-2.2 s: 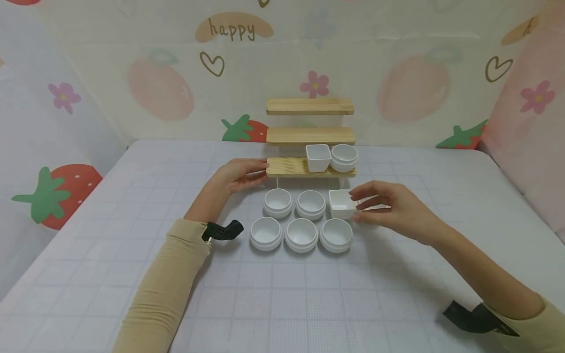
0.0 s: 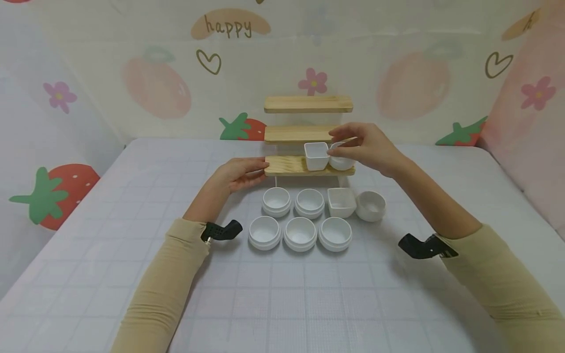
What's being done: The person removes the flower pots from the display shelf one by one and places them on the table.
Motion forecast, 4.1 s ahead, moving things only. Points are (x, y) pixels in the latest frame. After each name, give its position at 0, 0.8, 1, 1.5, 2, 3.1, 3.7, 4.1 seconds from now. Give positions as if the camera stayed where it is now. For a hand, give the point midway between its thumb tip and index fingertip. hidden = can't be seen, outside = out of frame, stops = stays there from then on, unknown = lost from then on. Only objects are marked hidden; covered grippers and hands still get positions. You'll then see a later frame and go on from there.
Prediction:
square white flower pot: (316, 156) (316, 156) (316, 156) (316, 157) (316, 157) (319, 151) (319, 147) (320, 145)
right hand: (322, 146) (317, 148) (316, 148) (314, 152) (311, 155) (314, 149) (314, 146) (315, 145)

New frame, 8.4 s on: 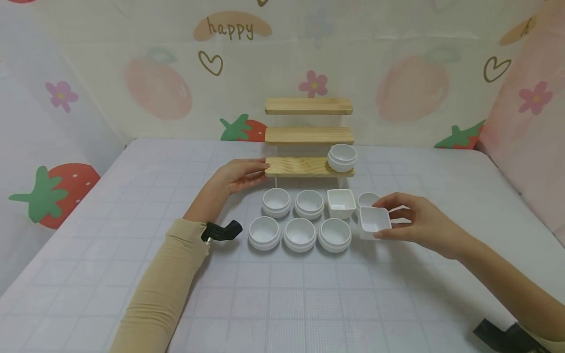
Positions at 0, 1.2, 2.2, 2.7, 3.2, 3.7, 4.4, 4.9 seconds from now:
square white flower pot: (374, 223) (369, 235) stops
right hand: (364, 217) (358, 229) (359, 227) (363, 222) (366, 213) (366, 202) (361, 188) (356, 176)

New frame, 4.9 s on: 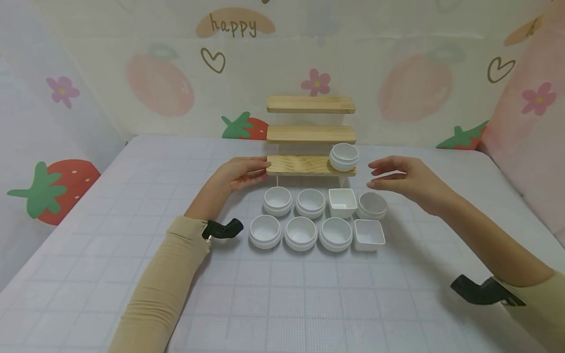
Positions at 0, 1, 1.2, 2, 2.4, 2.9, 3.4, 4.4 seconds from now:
round white flower pot: (344, 157) (344, 157) (344, 157) (344, 157) (343, 157) (344, 157) (346, 162) (357, 179)
right hand: (358, 176) (349, 155) (347, 153) (337, 153) (337, 154) (337, 154) (337, 158) (347, 175)

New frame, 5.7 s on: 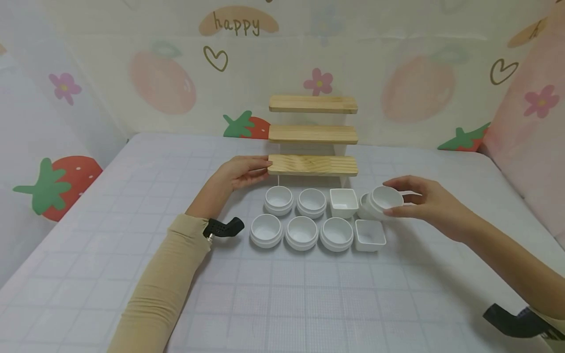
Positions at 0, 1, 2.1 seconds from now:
round white flower pot: (385, 202) (402, 223) hidden
right hand: (373, 196) (390, 216) unknown

